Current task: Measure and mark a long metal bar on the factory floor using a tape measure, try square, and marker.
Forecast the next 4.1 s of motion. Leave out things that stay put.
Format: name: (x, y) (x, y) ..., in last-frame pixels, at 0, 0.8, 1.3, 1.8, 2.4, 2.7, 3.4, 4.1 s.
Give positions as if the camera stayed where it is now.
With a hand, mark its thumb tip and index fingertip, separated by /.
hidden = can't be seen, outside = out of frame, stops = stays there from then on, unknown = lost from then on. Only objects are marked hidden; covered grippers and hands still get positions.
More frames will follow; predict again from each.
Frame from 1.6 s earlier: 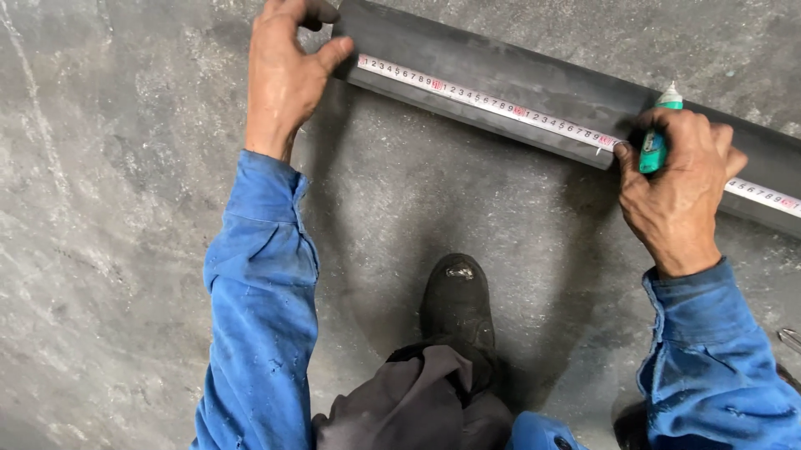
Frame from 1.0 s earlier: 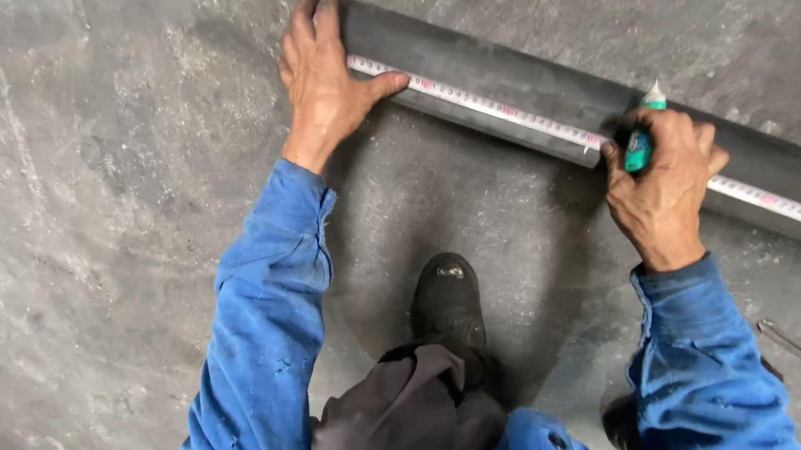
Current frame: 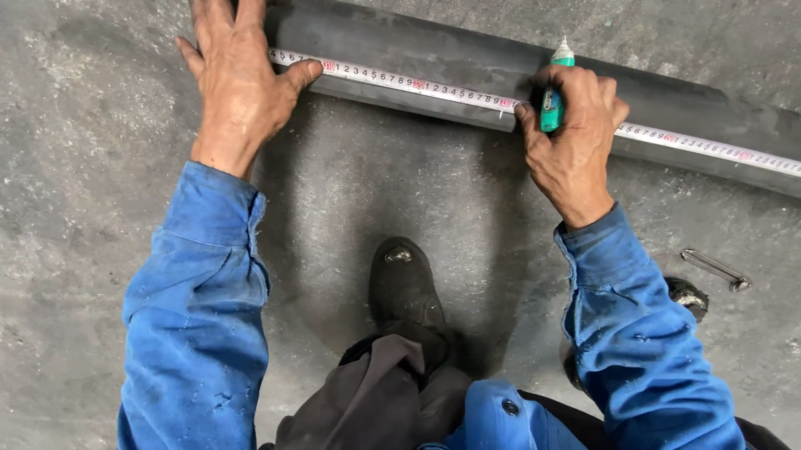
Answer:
white measuring tape: (513, 106) (505, 103) (506, 101) (509, 105) (508, 102) (512, 106) (534, 115) (535, 115)
green marker pen: (556, 90) (544, 85) (544, 84) (551, 87) (520, 89) (316, 84) (279, 86) (280, 90)
left hand: (317, 69)/outside (311, 69)/(293, 52) (313, 67)/(293, 55) (318, 69)/(297, 59) (313, 67)/(299, 48) (303, 77)/(288, 61) (298, 75)/(293, 56) (298, 77)/(291, 63)
right hand: (519, 108)/(534, 83) (514, 109)/(529, 77) (513, 104)/(529, 77) (515, 106)/(534, 80) (499, 94)/(516, 63) (342, 97)/(346, 71) (315, 93)/(319, 81) (321, 100)/(323, 89)

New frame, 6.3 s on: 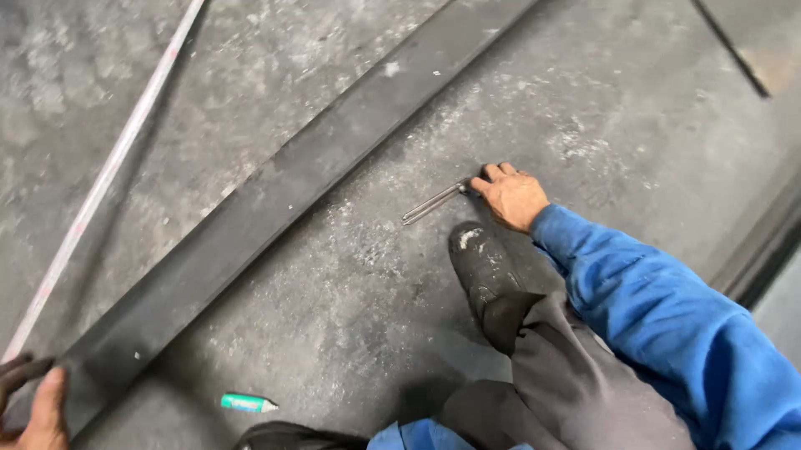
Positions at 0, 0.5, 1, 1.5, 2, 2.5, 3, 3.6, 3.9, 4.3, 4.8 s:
metal scribing calipers: (436, 202) (412, 208) (363, 187) (334, 185) (338, 184) (339, 184) (325, 184) (313, 187) (325, 180) stops
left hand: (64, 374)/(47, 371) (293, 324)/(284, 315) (339, 213)/(356, 198) (315, 206)/(322, 189) (318, 205)/(327, 188) (322, 205)/(332, 189) (335, 200)/(344, 187) (335, 196)/(342, 187) (307, 200)/(321, 187) (292, 193)/(316, 191) (304, 206)/(324, 192)
right hand: (486, 195)/(477, 188) (451, 214)/(445, 200) (374, 193)/(371, 180) (331, 197)/(331, 186) (334, 195)/(333, 184) (335, 190)/(334, 185) (320, 191)/(324, 185) (295, 190)/(291, 183) (311, 186)/(319, 181) (324, 193)/(298, 173) (320, 196)/(327, 188)

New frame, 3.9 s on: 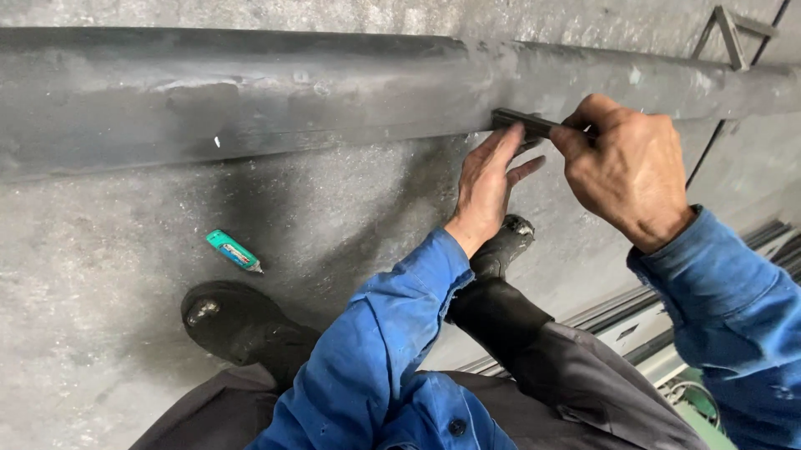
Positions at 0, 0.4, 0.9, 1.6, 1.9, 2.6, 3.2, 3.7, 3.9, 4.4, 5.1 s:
metal scribing calipers: (538, 125) (555, 131) (554, 136) (414, 119) (318, 145) (310, 150) (262, 156) (288, 159) (285, 148) (249, 163) (291, 125)
left hand: (516, 132)/(534, 130) (521, 115)/(533, 132) (505, 134)/(526, 136) (369, 125)/(406, 109) (284, 147)/(315, 125) (290, 152)/(322, 126) (310, 143)/(337, 121) (342, 149)/(359, 121) (323, 153)/(347, 129) (296, 156)/(329, 129) (252, 143)/(286, 137)
right hand: (568, 133)/(577, 135) (570, 151)/(579, 113) (580, 156)/(583, 151) (445, 146)/(450, 131) (345, 157)/(349, 147) (343, 164)/(339, 148) (303, 160)/(290, 144) (335, 173)/(323, 150) (345, 148)/(322, 142) (291, 153)/(285, 153) (325, 133)/(302, 85)

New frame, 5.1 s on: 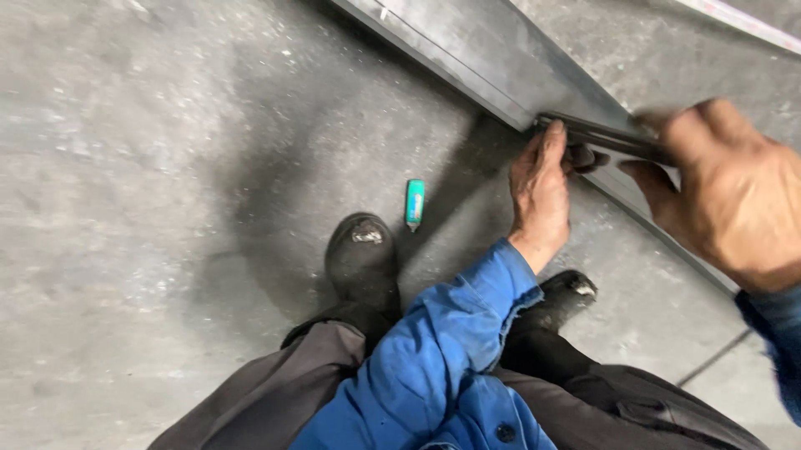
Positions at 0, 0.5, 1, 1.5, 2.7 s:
metal scribing calipers: (603, 136) (562, 128) (574, 137) (575, 139) (559, 163)
left hand: (554, 132)/(578, 141) (529, 131)/(558, 135) (547, 142)/(570, 139) (548, 144)/(571, 137) (544, 144)/(578, 144)
right hand: (634, 154)/(650, 118) (615, 132)/(619, 123) (614, 151)/(618, 136) (618, 155)/(614, 137) (576, 210)/(590, 202)

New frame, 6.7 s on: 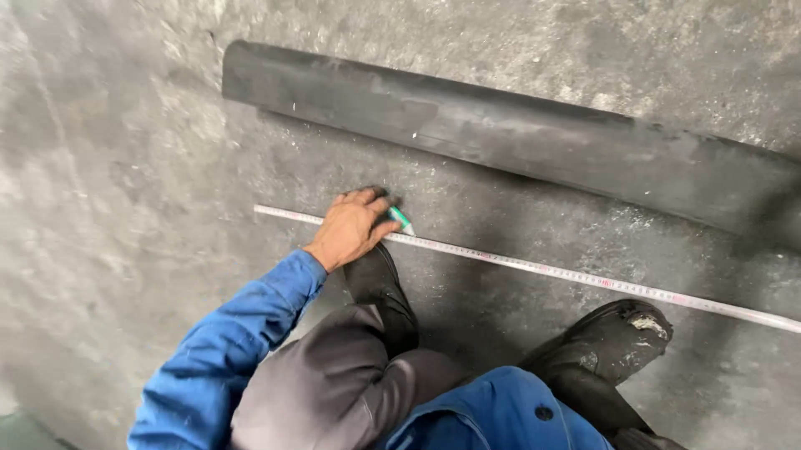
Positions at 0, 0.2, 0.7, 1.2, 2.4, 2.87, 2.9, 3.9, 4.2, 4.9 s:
green marker pen: (400, 220) (400, 220) (400, 220) (400, 220) (400, 220) (400, 220) (400, 220) (486, 237) (498, 220) (502, 214)
metal scribing calipers: hidden (656, 285) (524, 344) hidden (597, 267) stops
steel try square: hidden (580, 156) (466, 217) hidden (344, 90) (341, 119) (343, 116) (501, 147) (505, 153) (501, 155)
left hand: (400, 228)/(394, 209) (398, 224)/(401, 210) (309, 128)/(309, 129) (306, 172)/(318, 190) (364, 98)/(314, 69) (336, 166)/(319, 148) (338, 165)/(323, 147) (468, 186)/(495, 161) (465, 190)/(511, 160) (467, 193)/(502, 148)
right hand: (743, 294)/(760, 246) (664, 305)/(654, 240) (547, 336)/(505, 292) (507, 314)/(499, 279) (577, 184)/(615, 144) (578, 169)/(613, 143) (579, 176)/(609, 148) (475, 229)/(477, 227) (480, 213)/(480, 210) (480, 211)/(482, 205)

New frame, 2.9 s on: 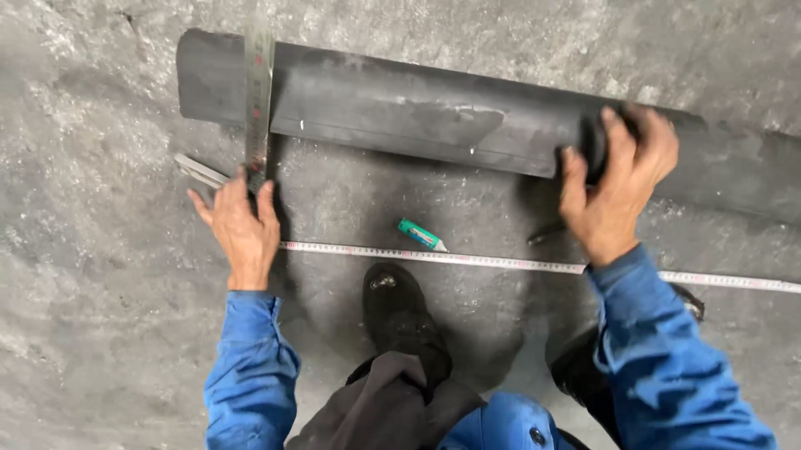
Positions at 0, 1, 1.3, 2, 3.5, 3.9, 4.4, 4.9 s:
green marker pen: (422, 235) (475, 233) (483, 212) (485, 203) (505, 199) (502, 191) (492, 201) (483, 207)
steel try square: (257, 119) (463, 123) stops
left hand: (272, 182)/(244, 164) (434, 174)/(461, 142) (429, 174)/(477, 137) (431, 177)/(464, 124) (425, 167)/(464, 126) (430, 160)/(464, 123) stops
right hand: (561, 151)/(590, 116) (455, 220)/(454, 214) (456, 202)/(454, 197) (454, 198)/(453, 190) (481, 204)/(501, 184) (481, 198)/(501, 182) (472, 205)/(491, 192) (468, 207)/(481, 197)

